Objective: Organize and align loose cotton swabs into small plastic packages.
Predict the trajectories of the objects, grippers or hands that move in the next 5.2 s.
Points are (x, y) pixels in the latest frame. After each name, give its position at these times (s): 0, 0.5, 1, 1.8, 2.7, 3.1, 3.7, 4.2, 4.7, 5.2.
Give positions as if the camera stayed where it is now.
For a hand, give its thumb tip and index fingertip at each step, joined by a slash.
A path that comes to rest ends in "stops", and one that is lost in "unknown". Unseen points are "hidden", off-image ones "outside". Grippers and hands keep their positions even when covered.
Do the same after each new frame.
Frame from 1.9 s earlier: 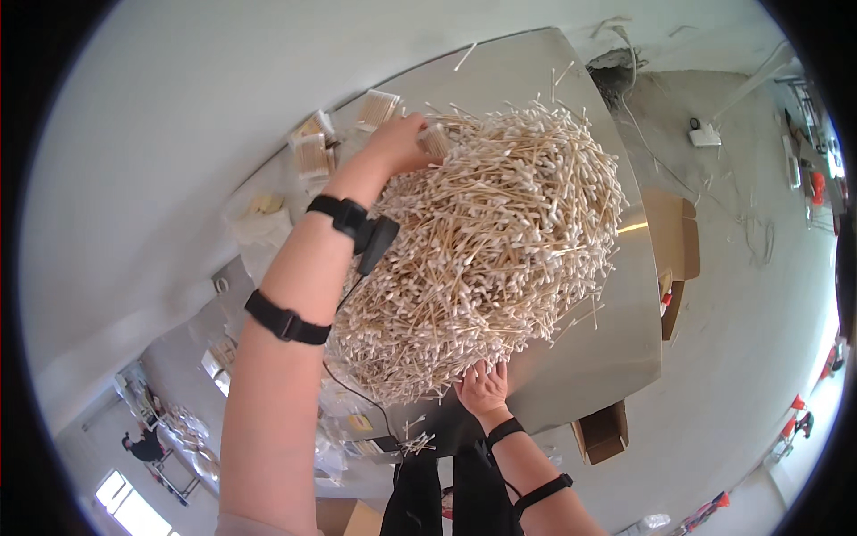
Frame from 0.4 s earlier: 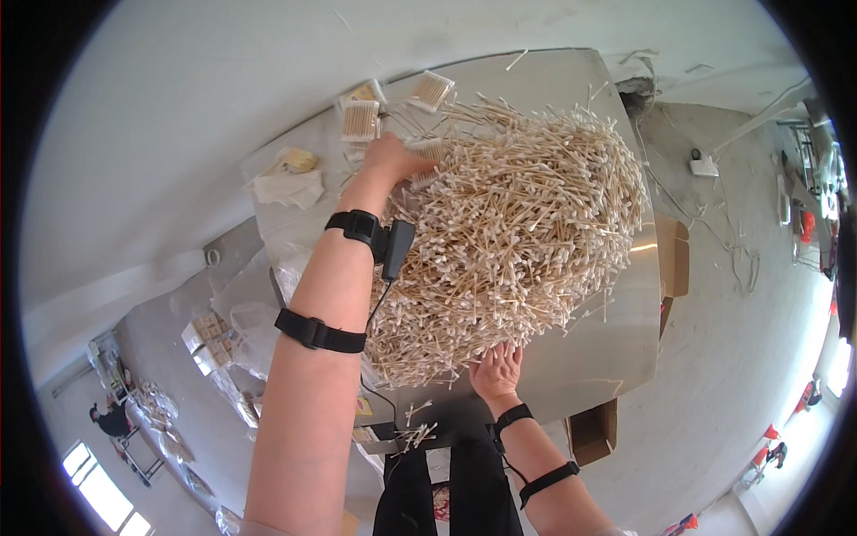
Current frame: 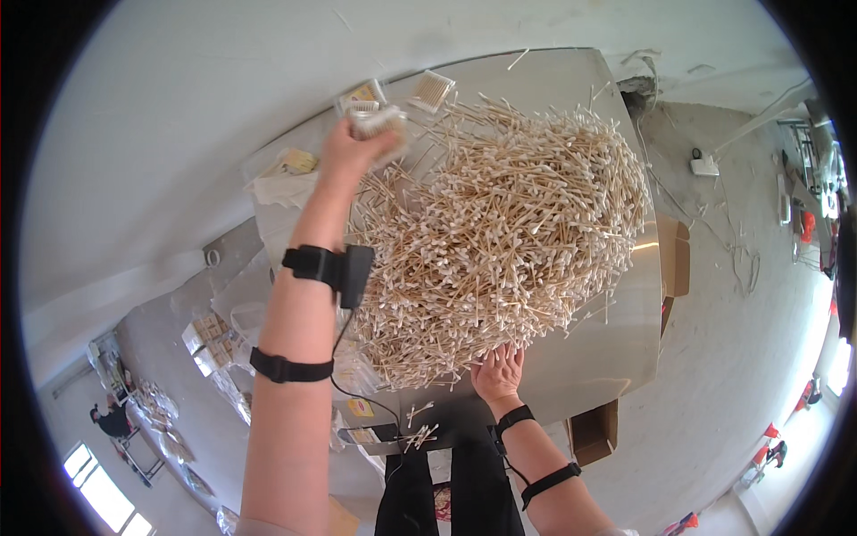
bunch of cotton swab packs: (382, 131) (382, 136) (403, 136) (340, 340) (351, 346) stops
clear cotton swab pack: (430, 91) (430, 91) (430, 91) (430, 91) (432, 97) (435, 145) (425, 151) (491, 308) (555, 393) (539, 393)
cotton swab pack with yellow label: (362, 96) (362, 96) (362, 96) (362, 96) (362, 96) (385, 104) (382, 110) (463, 276) (542, 387) (531, 387)
left hand: (394, 134)/(371, 122) (394, 139)/(375, 124) (408, 146)/(380, 84) (357, 345)/(318, 305) (364, 141)/(356, 104) (379, 116)/(372, 88) (384, 132)/(369, 110) (454, 298)/(458, 278) (485, 74)/(475, 74) (494, 65)/(480, 60)
right hand: (476, 359)/(486, 352) (472, 364)/(486, 353) (473, 361)/(484, 355) (512, 369)/(506, 362) (453, 95)/(426, 79) (452, 147)/(432, 137) (442, 165)/(442, 149) (455, 326)/(477, 290) (544, 406)/(558, 377) (530, 405)/(541, 382)

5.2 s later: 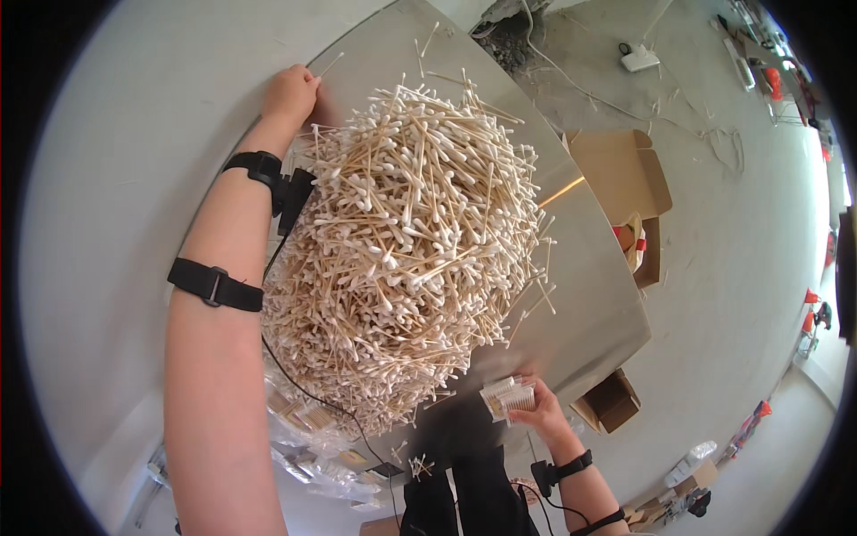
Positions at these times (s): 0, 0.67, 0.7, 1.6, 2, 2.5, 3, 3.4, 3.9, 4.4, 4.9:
clear cotton swab pack: (516, 398) (519, 389) (521, 389) (565, 516) (579, 490) (592, 462) (602, 438) (502, 525) (424, 492) (397, 457) (393, 452)
cotton swab pack with yellow label: (498, 399) (503, 393) (506, 391) hidden hidden hidden hidden (485, 519) (400, 486) (367, 456) (376, 448)
single cotton swab: (328, 66) (216, 267) (210, 280) hidden hidden hidden hidden hidden hidden hidden hidden
left hand: (318, 80)/(305, 83) (248, 277)/(247, 261) (247, 307)/(246, 291) outside/(400, 526) outside outside (435, 492)/(432, 487) (408, 535)/(400, 524) (401, 492)/(400, 476) (371, 460)/(352, 443) (364, 447)/(367, 434)
right hand: (507, 415)/(514, 385) (512, 406)/(518, 375) (515, 405)/(520, 374) (557, 523)/(556, 509) outside (610, 519)/(612, 508) (599, 445)/(603, 426) (501, 524)/(492, 510) (419, 490)/(417, 479) (398, 452)/(387, 441) (398, 450)/(390, 438)

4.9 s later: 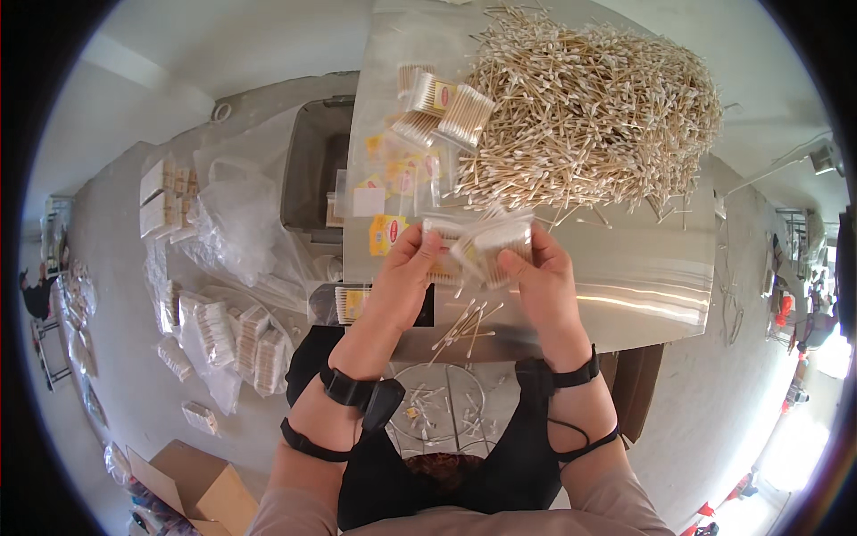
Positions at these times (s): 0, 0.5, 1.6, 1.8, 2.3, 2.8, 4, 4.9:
bunch of cotton swab packs: (442, 109) (442, 109) (442, 109) (442, 109) (442, 109) (442, 109) (442, 109) (413, 49)
clear cotton swab pack: (495, 249) (475, 262) (453, 248) (315, 218) (316, 189) (325, 217) (322, 211) hidden
cotton swab pack with yellow label: (445, 247) (442, 215) (456, 225) (357, 207) (324, 186) (328, 216) hidden hidden
left hand: (431, 232)/(442, 226) (429, 233)/(427, 206) (466, 266)/(440, 207) (318, 208)/(333, 185) (327, 182)/(307, 175) (333, 210)/(322, 212) (295, 163)/(295, 157) (401, 64)/(364, 38)
right hand: (493, 259)/(495, 235) (476, 264)/(472, 238) (476, 278)/(482, 222) (524, 261)/(504, 214) (552, 263)/(519, 252) (530, 261)/(508, 261) (541, 261)/(526, 255) (514, 226)/(511, 219)

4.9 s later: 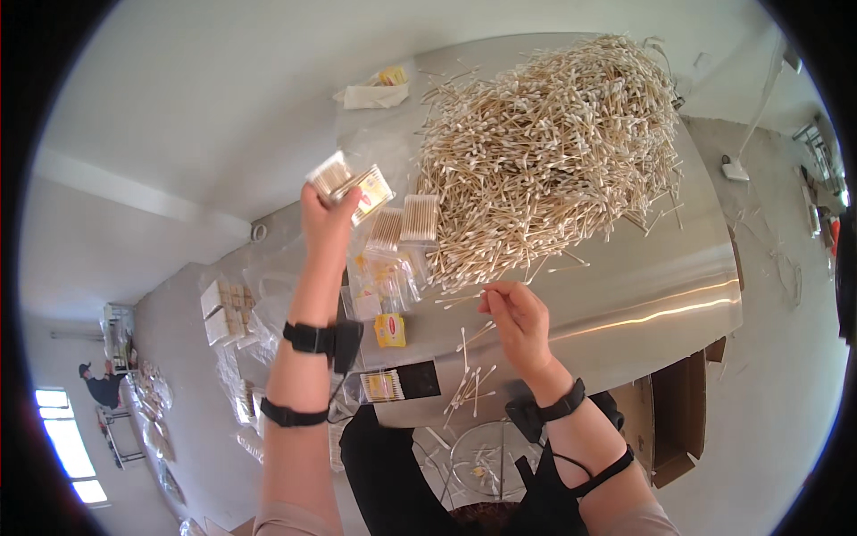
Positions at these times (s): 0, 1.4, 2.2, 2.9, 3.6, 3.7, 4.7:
bunch of cotton swab packs: (355, 186) (396, 235) (437, 221) (466, 254) (405, 323) (390, 323) (359, 304)
left hand: (362, 191)/(333, 174) (396, 225)/(390, 222) (442, 211)/(425, 200) (459, 247)/(433, 218) (434, 332)/(409, 274) (415, 327)/(402, 277) (372, 299)/(366, 301)
right hand: (489, 296)/(486, 291) (494, 285)/(483, 278) (497, 281)/(485, 284) (497, 285)/(493, 260) (471, 337)/(467, 287) (468, 341)/(462, 289) (493, 321)/(511, 302)

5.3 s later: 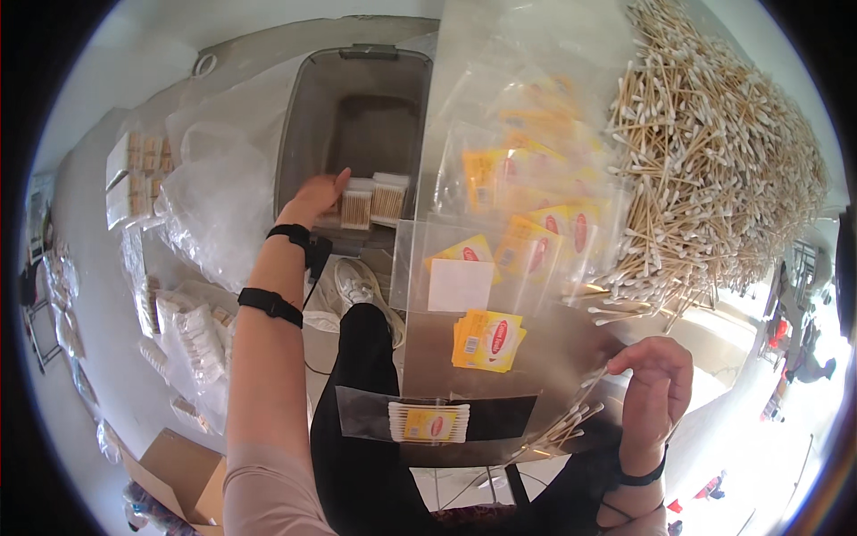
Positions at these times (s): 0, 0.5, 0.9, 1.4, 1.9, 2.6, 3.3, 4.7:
small bunch of loose cotton swabs: (551, 422) (551, 422) (551, 422) (574, 343) (614, 326) (596, 331) (595, 326) (579, 357)
left hand: (349, 177)/(336, 184) (269, 227)/(265, 198) (462, 447)/(466, 427) (538, 392)/(556, 364) (567, 346)/(590, 309) (528, 342)/(524, 342) (565, 387)/(575, 382) (556, 338)/(562, 339)
right hand: (666, 384)/(649, 343) (650, 351)/(652, 327) (556, 424)/(573, 404) (562, 350)/(584, 310) (637, 338)/(654, 315) (615, 344)/(625, 343) (622, 335)/(631, 334) (605, 341)/(611, 342)

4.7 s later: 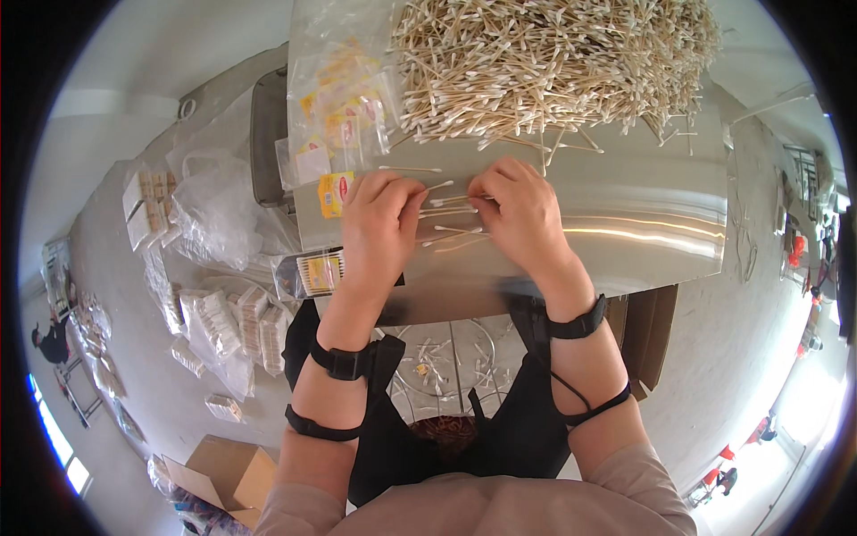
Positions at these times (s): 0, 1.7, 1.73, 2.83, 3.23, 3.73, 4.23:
left hand: (419, 198)/(418, 193) (387, 185)/(416, 149) (387, 185)/(415, 150) (391, 187)/(420, 152) (394, 182)/(427, 154) (391, 184)/(429, 160) (383, 183)/(426, 161)
right hand: (479, 198)/(479, 195) (480, 193)/(474, 184) (471, 197)/(465, 186) (477, 185)/(476, 180) (494, 174)/(497, 172) (506, 170)/(510, 165) (461, 241)/(465, 193)

